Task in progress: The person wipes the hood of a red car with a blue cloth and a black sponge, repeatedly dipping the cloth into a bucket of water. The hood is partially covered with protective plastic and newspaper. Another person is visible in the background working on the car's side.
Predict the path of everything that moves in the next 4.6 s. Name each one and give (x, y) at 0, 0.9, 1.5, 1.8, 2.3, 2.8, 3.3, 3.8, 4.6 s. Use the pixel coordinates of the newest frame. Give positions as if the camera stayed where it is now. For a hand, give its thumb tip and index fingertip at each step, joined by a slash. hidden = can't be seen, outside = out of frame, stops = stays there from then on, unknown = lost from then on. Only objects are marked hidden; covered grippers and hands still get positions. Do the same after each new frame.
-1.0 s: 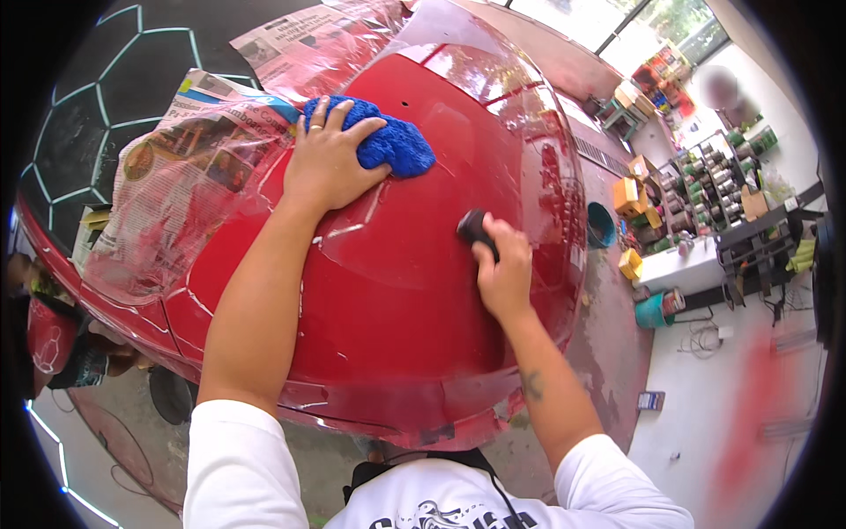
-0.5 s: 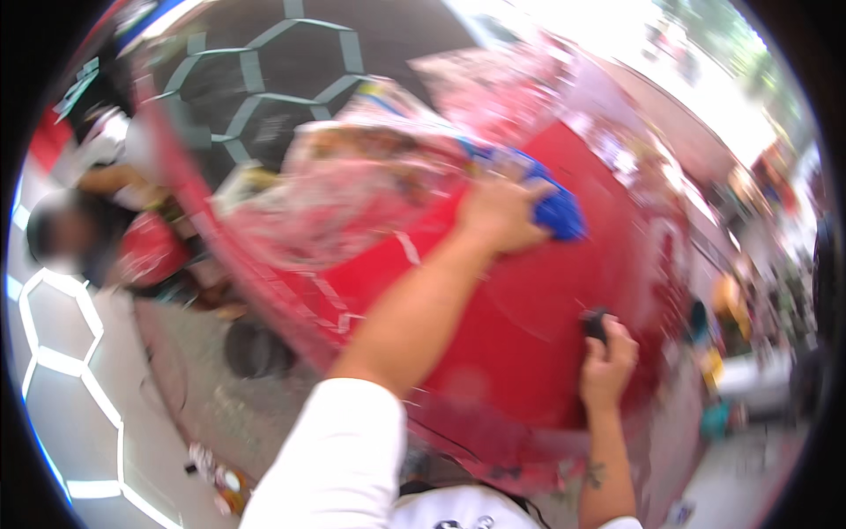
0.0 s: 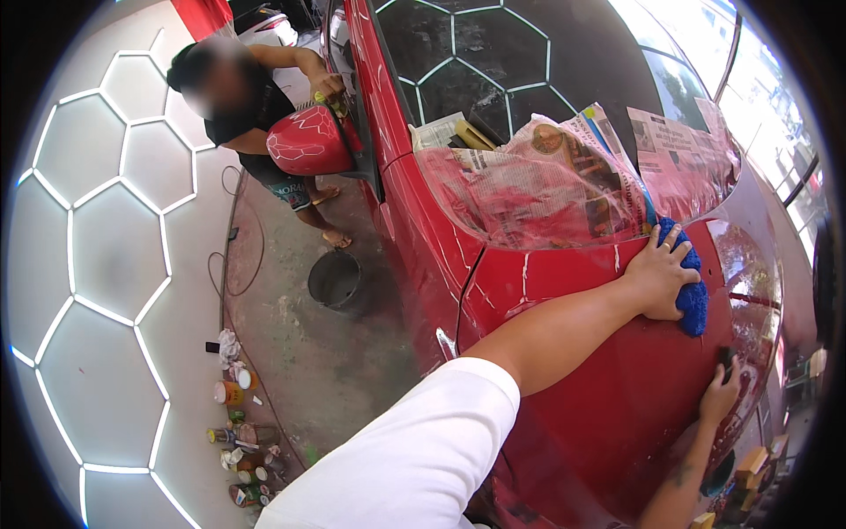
black sponge block: (726, 358) (733, 335) (754, 332) (676, 410) (687, 413) (672, 427) (648, 440) (637, 447) (633, 422)
left hand: (685, 321)/(704, 282) (668, 309)/(689, 270) (677, 305)/(701, 270) (671, 296)/(691, 263) (668, 291)/(691, 258) (668, 286)/(692, 254) (671, 288)/(695, 256) (674, 293)/(696, 261) (670, 287)/(692, 257)
right hand: (727, 374)/(741, 363) (730, 339)/(741, 334) (746, 339)/(755, 334) (671, 414)/(696, 401) (680, 419)/(702, 407) (664, 437)/(688, 423) (644, 443)/(670, 428) (630, 451)/(658, 433) (625, 431)/(650, 411)

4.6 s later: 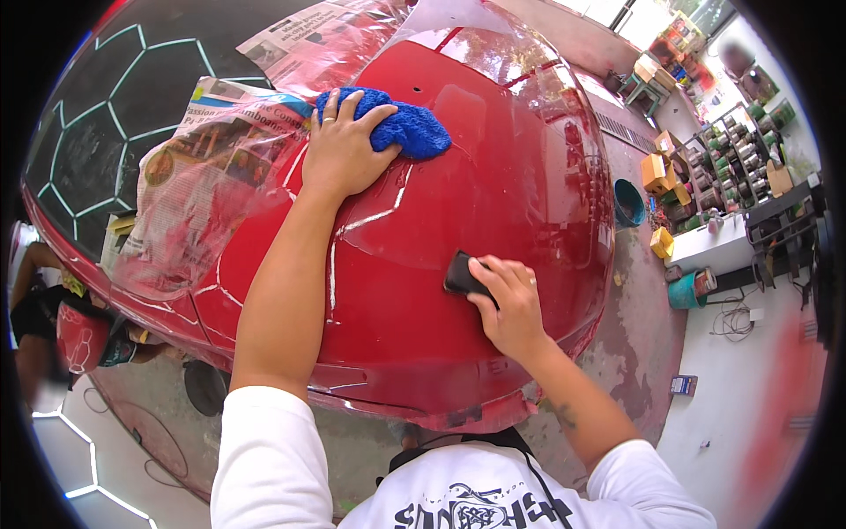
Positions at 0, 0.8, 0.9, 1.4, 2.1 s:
blue microfiber cloth: (390, 124) (394, 127) (388, 125) (393, 124) (520, 257)
black sponge block: (467, 275) (479, 198) (489, 281) (519, 281) (586, 447)
left hand: (387, 146)/(386, 104) (389, 142)/(389, 103) (386, 148)/(385, 107) (401, 162)/(393, 91) (521, 298)/(528, 262)
right hand: (470, 286)/(470, 254) (485, 250)/(491, 219) (493, 301)/(498, 269) (520, 302)/(530, 270) (581, 448)/(589, 445)

